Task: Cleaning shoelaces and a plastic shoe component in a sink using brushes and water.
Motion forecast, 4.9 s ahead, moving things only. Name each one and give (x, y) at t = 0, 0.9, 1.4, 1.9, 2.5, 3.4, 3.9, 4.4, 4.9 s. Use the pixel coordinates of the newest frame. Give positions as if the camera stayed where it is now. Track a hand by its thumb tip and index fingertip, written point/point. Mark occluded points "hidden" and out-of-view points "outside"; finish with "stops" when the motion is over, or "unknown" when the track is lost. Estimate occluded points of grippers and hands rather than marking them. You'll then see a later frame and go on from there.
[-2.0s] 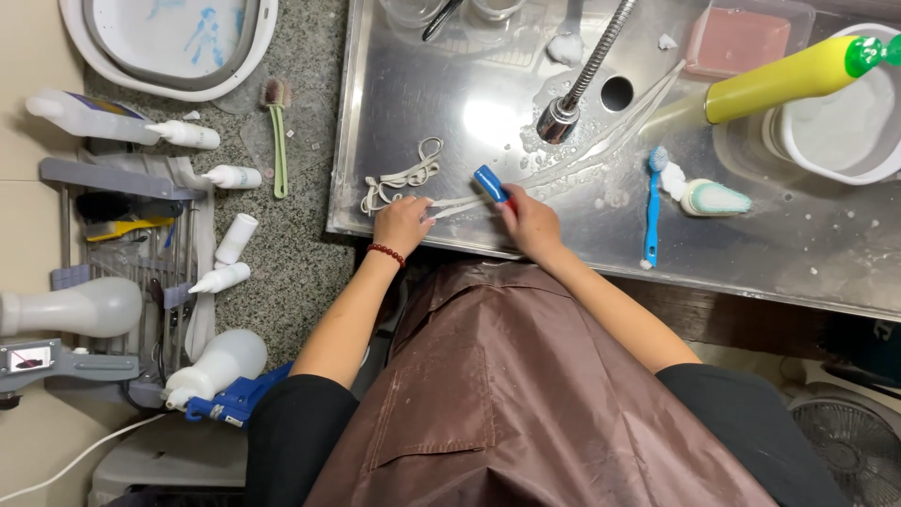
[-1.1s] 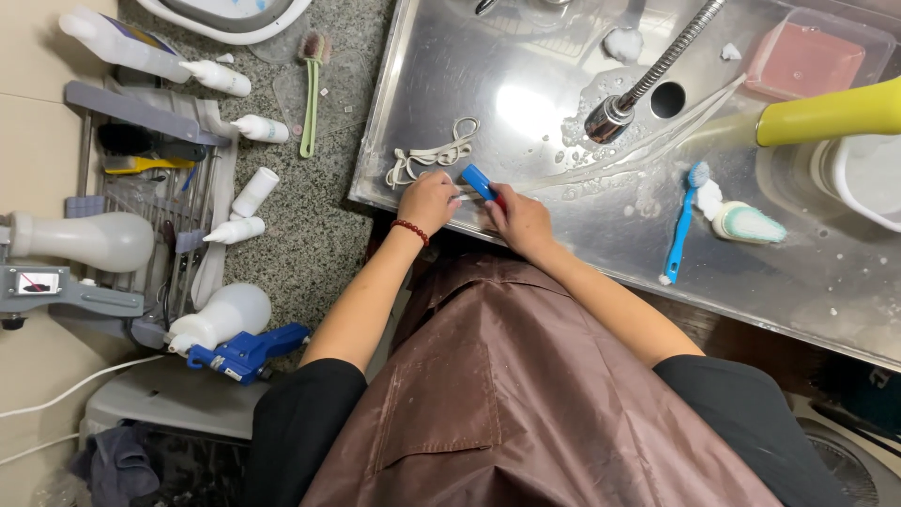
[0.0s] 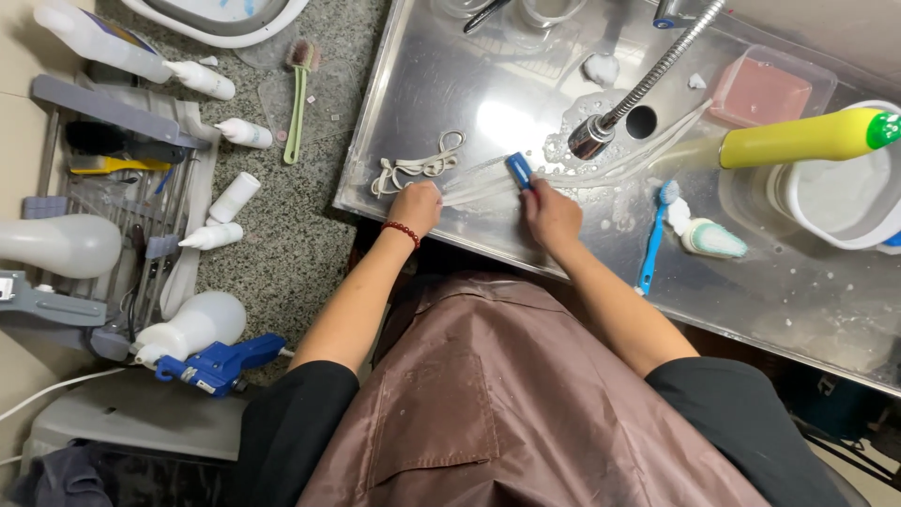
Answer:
blue and red scrub brush: (522, 176) (482, 188) (536, 184) (462, 198) (468, 181) (457, 185) (529, 180) (575, 181) (544, 189)
wet white shoelaces: (556, 182) (569, 174) (575, 175) (570, 171) (565, 177) (566, 171) (568, 175) (547, 183) (562, 178)
left hand: (437, 202)/(437, 204) (440, 201)/(440, 204) (436, 207)/(434, 204) (436, 197)/(429, 188) (436, 196)/(429, 188) (434, 196)/(427, 188) (432, 200)/(436, 194) (420, 206)/(421, 207) (481, 203)/(480, 204)
right hand: (514, 196)/(518, 185) (506, 203)/(509, 189) (532, 204)/(535, 195) (464, 216)/(470, 205) (466, 206)/(472, 195) (470, 206)/(474, 194) (524, 199)/(529, 189) (566, 198)/(573, 186) (542, 205)/(548, 190)

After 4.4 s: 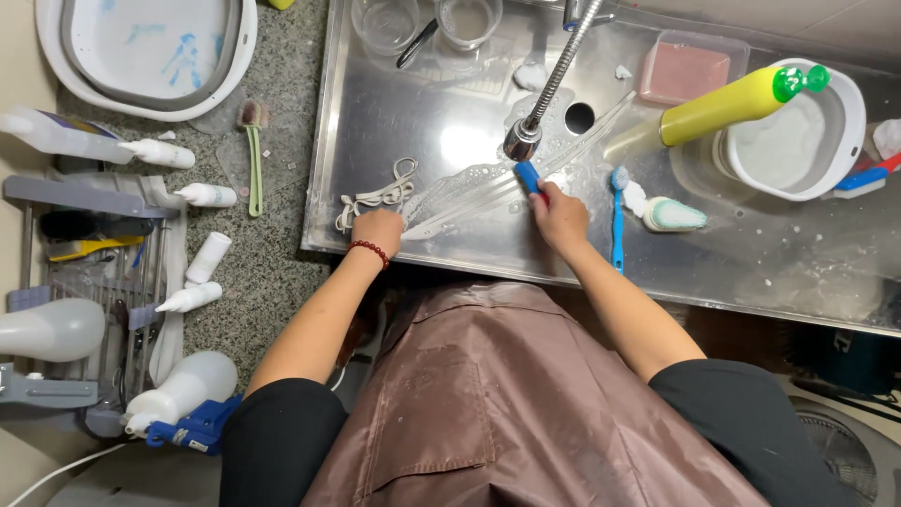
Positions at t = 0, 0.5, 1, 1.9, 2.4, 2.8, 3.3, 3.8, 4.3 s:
blue and red scrub brush: (531, 182) (503, 194) (484, 201) (530, 170) (507, 198) (512, 194) (475, 206) (516, 191) (496, 193)
wet white shoelaces: (507, 189) (518, 181) (514, 185) (496, 181) (493, 204) (485, 203) (464, 211) stops
left hand: (390, 232)/(392, 232) (447, 218)/(447, 219) (442, 224)/(443, 224) (438, 220)/(431, 220) (429, 230)/(427, 232) (410, 232)/(413, 236) (404, 232)/(408, 233) (403, 233)/(406, 232) (457, 215)/(462, 212)
right hand: (525, 199)/(530, 187) (503, 210)/(507, 195) (505, 206)/(506, 191) (530, 190)/(531, 178) (527, 201)/(529, 187) (534, 198)/(537, 183) (493, 219)/(492, 204) (518, 201)/(519, 186) (501, 210)/(501, 192)

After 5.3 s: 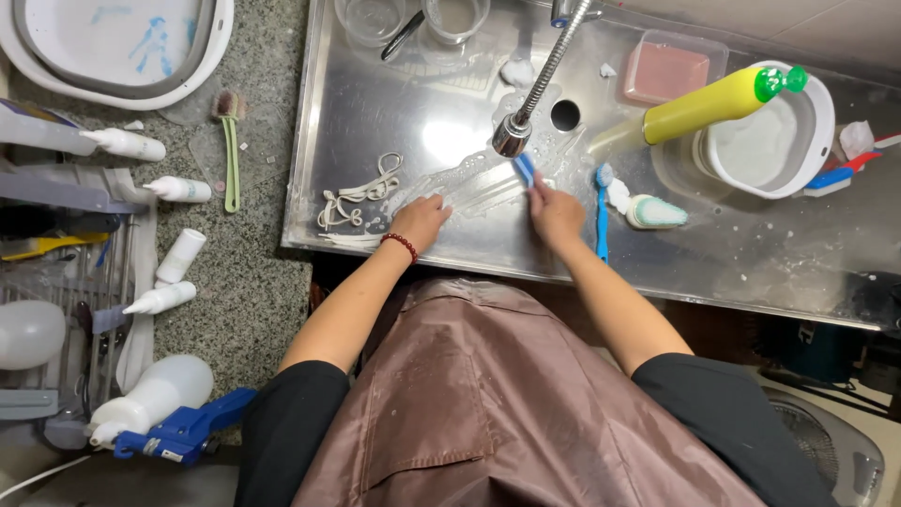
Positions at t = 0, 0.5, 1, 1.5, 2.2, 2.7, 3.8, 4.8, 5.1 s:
blue and red scrub brush: (528, 175) (547, 175) (558, 174) (550, 183) (516, 193) (559, 188) (492, 203) (522, 188) (504, 193)
wet white shoelaces: (459, 206) (469, 204) (452, 210) (450, 214) (446, 217) (448, 213) (430, 223) stops
left hand: (439, 218)/(449, 215) (432, 224)/(432, 226) (387, 235)/(396, 234) (475, 248)/(479, 208) (475, 254)/(475, 210) (472, 252)/(472, 209) (460, 253)/(450, 222) stops
right hand: (518, 197)/(522, 181) (536, 195)/(541, 180) (560, 192)/(566, 176) (544, 199)/(550, 188) (535, 200)/(537, 185) (554, 205)/(559, 192) (502, 207)/(505, 196) (524, 192)/(523, 181) (516, 194)/(515, 184)

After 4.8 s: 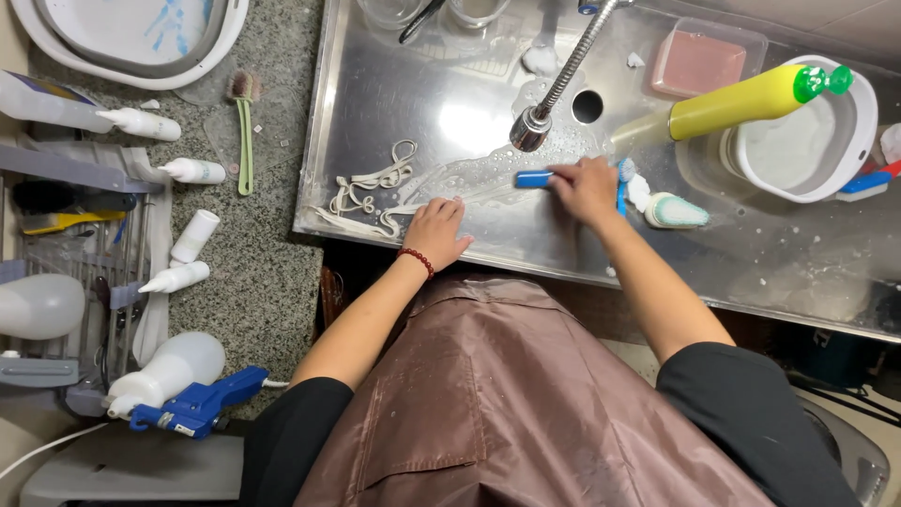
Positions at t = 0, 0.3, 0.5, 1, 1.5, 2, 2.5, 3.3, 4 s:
blue and red scrub brush: (538, 179) (518, 183) (520, 178) (506, 193) (560, 181) (500, 189) (510, 185) (540, 175) (580, 191)
wet white shoelaces: (436, 210) (438, 212) (440, 212) (438, 211) (439, 208) (437, 208) (445, 206) (451, 203) (485, 184)
left hand: (470, 241)/(461, 205) (469, 242)/(462, 206) (470, 241)/(462, 207) (469, 240)/(460, 205) (467, 240)/(459, 206) (466, 239)/(458, 207) (467, 239)/(450, 219) (462, 244)/(442, 222) (499, 197)/(496, 179)
right hand: (540, 182)/(539, 171) (531, 185)/(531, 174) (536, 181)/(537, 170) (527, 194)/(530, 182) (553, 190)/(557, 178) (522, 192)/(525, 180) (530, 187)/(536, 176) (550, 184)/(557, 173) (585, 198)/(592, 194)

